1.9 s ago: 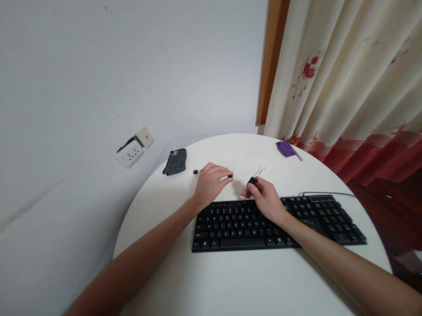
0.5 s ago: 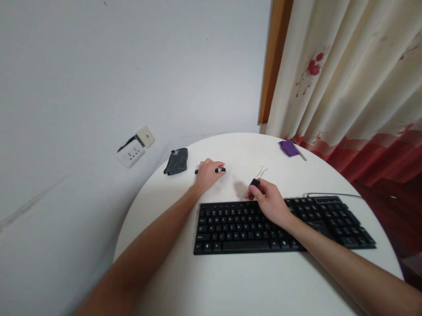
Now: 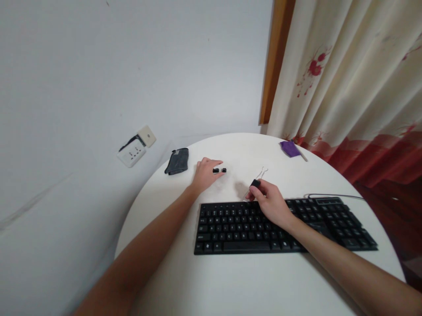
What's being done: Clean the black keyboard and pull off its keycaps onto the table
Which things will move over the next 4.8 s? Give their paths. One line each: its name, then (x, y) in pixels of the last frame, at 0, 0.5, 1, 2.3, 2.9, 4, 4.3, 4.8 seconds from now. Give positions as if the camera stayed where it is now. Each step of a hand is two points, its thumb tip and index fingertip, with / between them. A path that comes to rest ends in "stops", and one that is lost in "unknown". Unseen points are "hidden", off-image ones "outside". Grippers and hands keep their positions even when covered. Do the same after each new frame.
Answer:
left hand: (223, 173)/(223, 164) (220, 173)/(221, 164) (220, 173)/(221, 165) (219, 173)/(220, 164) (224, 172)/(228, 162) (224, 172)/(228, 162) (222, 168)/(227, 163) (243, 198)/(248, 202)

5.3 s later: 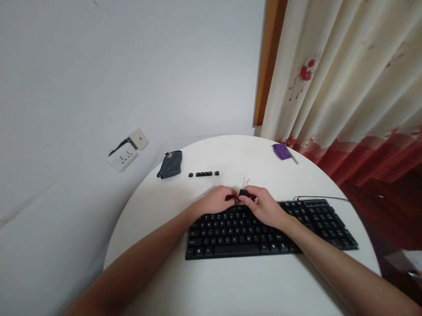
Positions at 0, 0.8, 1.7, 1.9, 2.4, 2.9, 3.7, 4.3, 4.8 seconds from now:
left hand: (236, 201)/(239, 205) (234, 202)/(235, 207) (234, 214)/(239, 211) (234, 214)/(239, 211) (231, 215)/(238, 211) (231, 214)/(238, 211) (235, 214)/(238, 206) (242, 212)/(243, 211) (243, 210)/(243, 206)

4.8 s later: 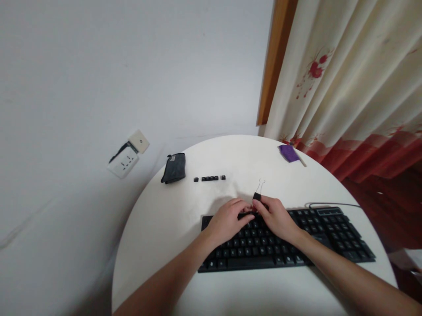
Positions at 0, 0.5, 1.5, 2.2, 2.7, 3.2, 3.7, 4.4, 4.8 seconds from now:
black keycap: (250, 211) (251, 210) (234, 177) (229, 178) stops
left hand: (254, 217)/(253, 213) (249, 213)/(252, 207) (234, 181)/(233, 178) (231, 181)/(230, 177) (229, 180)/(228, 176) (228, 181)/(227, 174) (228, 180)/(227, 174) (250, 196)/(252, 200) (254, 209)/(256, 215)
right hand: (254, 201)/(254, 211) (255, 200)/(252, 209) (256, 196)/(253, 208) (254, 198)/(253, 211) (254, 199)/(252, 211) (254, 199)/(253, 211) (254, 199)/(253, 212) (261, 199)/(262, 203) (258, 206)/(260, 211)

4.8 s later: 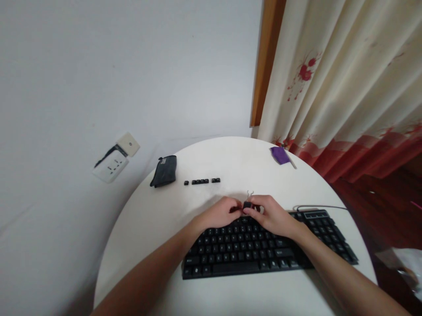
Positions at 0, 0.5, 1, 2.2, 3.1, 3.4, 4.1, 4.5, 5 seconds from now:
black binder clip: (247, 205) (247, 206) (246, 203) (251, 193) (253, 191) (252, 192) stops
black keycap: hidden hidden hidden (245, 206) (245, 205) (230, 179) (224, 180) stops
left hand: (242, 213)/(245, 219) (239, 218)/(241, 220) (247, 225)/(245, 218) (245, 208)/(248, 206) (245, 207)/(246, 203) (231, 182)/(230, 180) (225, 184)/(226, 175) stops
right hand: (246, 211)/(248, 216) (244, 212)/(245, 217) (243, 208)/(241, 213) (248, 196)/(247, 204) (249, 194)/(249, 205) (249, 195)/(247, 204) stops

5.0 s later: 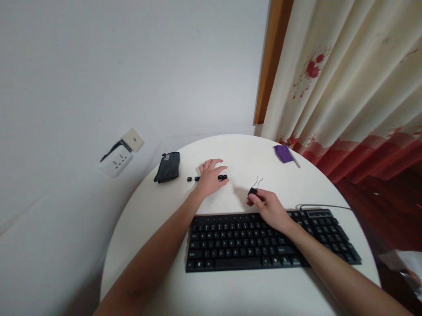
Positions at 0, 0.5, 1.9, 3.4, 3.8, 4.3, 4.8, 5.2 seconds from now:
black binder clip: (253, 191) (252, 192) (257, 206) (262, 186) stops
black keycap: hidden hidden hidden (253, 199) (253, 199) (255, 201) (239, 176) (230, 176)
left hand: (227, 179)/(228, 170) (226, 181)/(228, 170) (251, 227)/(248, 215) (252, 203)/(253, 199) (253, 201)/(256, 199) (255, 206)/(258, 202) (239, 181)/(239, 178) (231, 178)/(231, 177)
right hand: (250, 195)/(248, 205) (250, 195)/(249, 204) (254, 211)/(254, 217) (256, 188)/(254, 195) (257, 187)/(256, 196) (256, 187)/(256, 197) stops

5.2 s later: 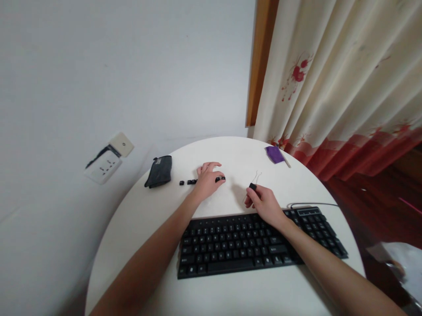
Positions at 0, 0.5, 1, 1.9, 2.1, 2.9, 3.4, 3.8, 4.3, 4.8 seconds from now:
black binder clip: (253, 187) (253, 186) (253, 187) (252, 187) (253, 187) (258, 193) (258, 209) (256, 201) (252, 193) (257, 186)
left hand: (224, 180)/(224, 179) (224, 182)/(224, 177) (224, 182)/(223, 179) (220, 176)/(221, 171) (211, 167)/(217, 166) (257, 221)/(253, 216) (256, 221)/(253, 217) (255, 221)/(250, 217) (256, 216)/(253, 215) (249, 203)/(251, 199)
right hand: (247, 188)/(246, 200) (247, 188)/(246, 200) (247, 189)/(246, 201) (247, 189)/(246, 201) (248, 188)/(247, 199) (256, 201)/(257, 205) (256, 217)/(258, 219) (249, 206)/(250, 213) (245, 195)/(250, 205) (250, 187)/(249, 196)

